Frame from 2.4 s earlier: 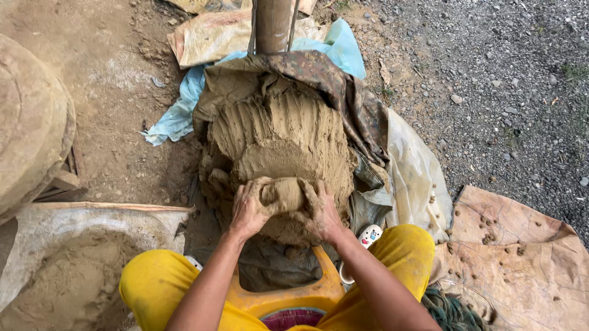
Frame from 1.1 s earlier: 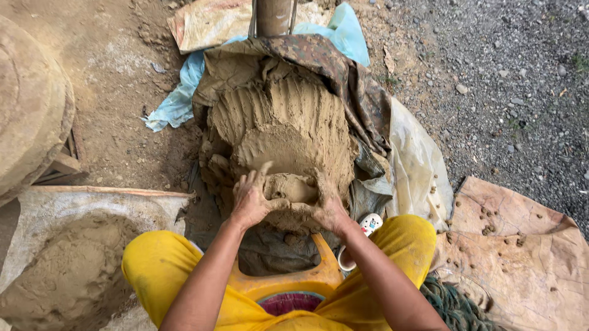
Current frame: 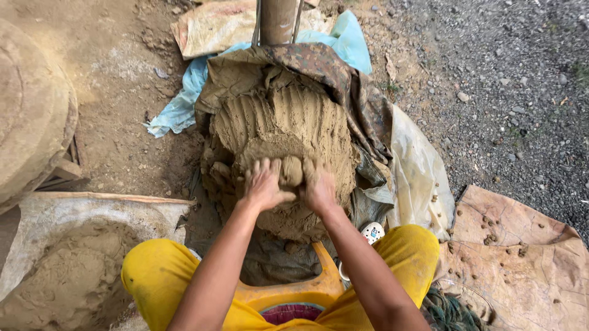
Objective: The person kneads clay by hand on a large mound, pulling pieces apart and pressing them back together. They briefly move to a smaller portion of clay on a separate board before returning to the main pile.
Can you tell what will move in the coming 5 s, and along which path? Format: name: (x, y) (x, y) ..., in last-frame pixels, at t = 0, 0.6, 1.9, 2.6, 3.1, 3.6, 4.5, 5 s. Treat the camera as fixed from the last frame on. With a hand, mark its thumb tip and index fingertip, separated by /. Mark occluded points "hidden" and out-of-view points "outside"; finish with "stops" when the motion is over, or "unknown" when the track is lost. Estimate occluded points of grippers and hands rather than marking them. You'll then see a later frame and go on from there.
kneaded lump of brown clay: (290, 174) (283, 192) (278, 181) (269, 168) (286, 166) (284, 176) (287, 193) (286, 163)
left hand: (289, 196)/(276, 160) (267, 194)/(271, 176) (264, 191)/(240, 176) (290, 150)/(314, 130) (292, 192)/(278, 135) (255, 180)/(271, 152) (293, 218)/(269, 171) (260, 152)/(263, 139)
right hand: (302, 191)/(308, 157) (304, 205)/(290, 184) (308, 170)/(309, 151) (325, 196)/(327, 194) (299, 148)/(311, 122) (301, 186)/(299, 157) (300, 211)/(301, 171) (316, 160)/(304, 137)

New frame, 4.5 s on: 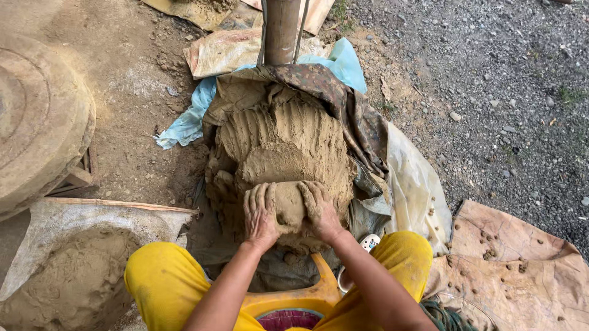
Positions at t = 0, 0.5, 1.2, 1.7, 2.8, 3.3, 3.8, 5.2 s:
kneaded lump of brown clay: (287, 204) (287, 177) (290, 181) (292, 182) (292, 180) (288, 183) (282, 195) (289, 177)
left hand: (293, 229)/(270, 183) (262, 167)/(265, 156) (259, 168)/(268, 153) (261, 171)/(267, 153) (264, 172)/(267, 153) (268, 192)/(264, 164) (278, 210)/(269, 176) (260, 175)/(262, 170)
right hand: (301, 221)/(300, 182) (315, 174)/(303, 153) (305, 216)/(293, 197) (299, 224)/(301, 200) (418, 194)/(417, 193) (304, 147)/(319, 130) (294, 202)/(291, 178) (287, 208)/(282, 186)

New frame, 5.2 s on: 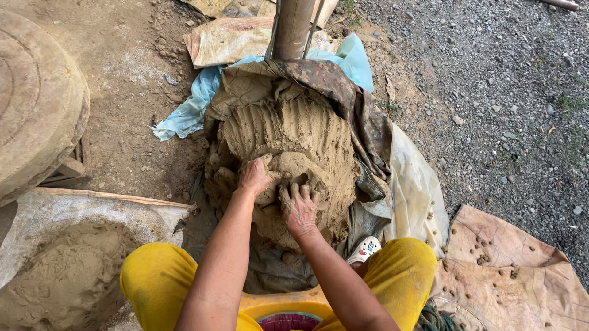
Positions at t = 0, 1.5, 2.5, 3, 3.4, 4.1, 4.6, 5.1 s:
left hand: (260, 174)/(262, 168) (263, 173)/(264, 167) (269, 172)/(269, 158) (265, 175)/(267, 165) (263, 176)/(265, 169) (268, 174)/(267, 166) (265, 175)/(263, 174) (271, 171)/(268, 154)
right hand: (287, 210)/(284, 187) (288, 199)/(287, 200) (288, 193)/(293, 201) (305, 205)/(302, 212) (296, 195)/(299, 205) (292, 209)/(292, 185) (298, 220)/(298, 216) (298, 210)/(294, 211)

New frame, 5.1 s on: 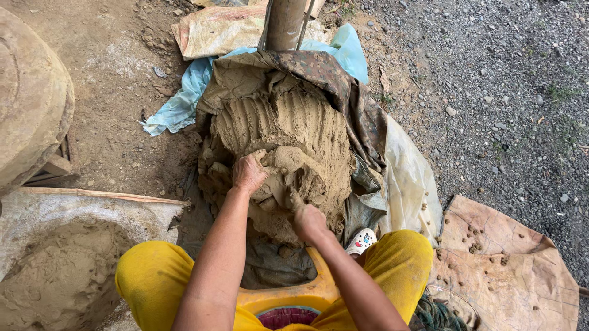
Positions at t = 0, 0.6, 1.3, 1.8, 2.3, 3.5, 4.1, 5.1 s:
kneaded lump of brown clay: (288, 173) (293, 182) (286, 185) (285, 170) (287, 204) (282, 189) (281, 182) outside
left hand: (267, 171)/(264, 153) (285, 187)/(266, 165) (281, 201)/(272, 169) (268, 173)/(262, 164) (266, 209)/(276, 178) (286, 210)/(244, 180) (266, 196)/(248, 179) (45, 247)/outside
right hand: (296, 209)/(290, 211) (379, 187)/(380, 169) (299, 197)/(298, 172) (307, 177)/(308, 151) (291, 221)/(298, 183) (303, 180)/(305, 165) (305, 176)/(308, 165) (118, 180)/(101, 146)

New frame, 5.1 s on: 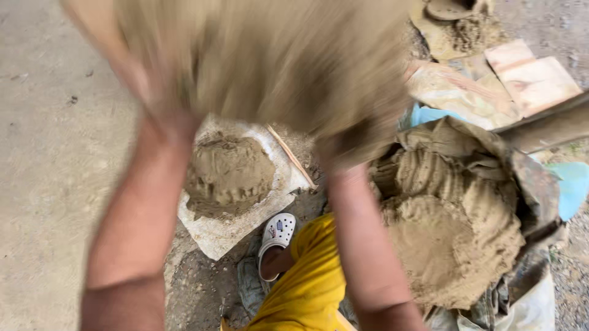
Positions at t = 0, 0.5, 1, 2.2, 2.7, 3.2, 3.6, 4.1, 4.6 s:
kneaded lump of brown clay: (267, 55) (241, 163) (244, 170) stops
brown camouflage cloth: (492, 152) (492, 152) (492, 152) (492, 152) (492, 152) (492, 152) outside (577, 205) (577, 205)
rough chunk of brown clay: hidden hidden hidden hidden hidden hidden hidden (446, 233) (425, 239)
left hand: (235, 147)/(228, 120) (229, 224)/(220, 180) (229, 189)/(222, 165) (188, 149)/(177, 139) (432, 310)/(423, 267) (402, 240)/(413, 209) (394, 249)/(407, 225) (459, 230)/(458, 221) (456, 239)/(434, 230)
right hand: (315, 146)/(330, 119) (266, 208)/(259, 181) (488, 254)/(505, 224) (392, 285)/(403, 262) (445, 312)/(442, 301) (513, 320)/(519, 314) (492, 232)/(494, 226) (487, 245)/(484, 238) (457, 244)/(451, 239)

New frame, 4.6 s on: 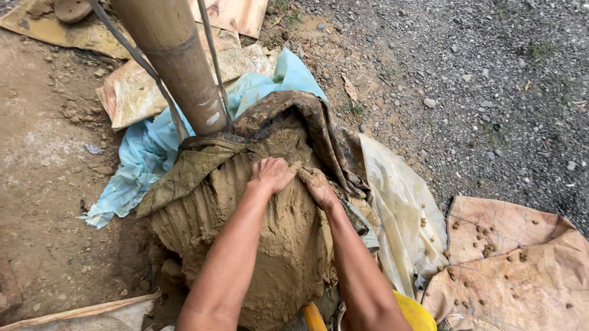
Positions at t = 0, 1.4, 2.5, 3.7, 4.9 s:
rough chunk of brown clay: (293, 175) (247, 213) (262, 239) (257, 241) (247, 237)
left hand: (296, 165)/(278, 176) (237, 269)/(235, 242) (253, 163)/(240, 153) (247, 262)/(242, 235) (242, 286)/(213, 272)
right hand: (299, 171)/(295, 168) (259, 252)/(260, 234) (262, 163)/(260, 159) (272, 272)/(268, 227) (227, 219)/(232, 209)

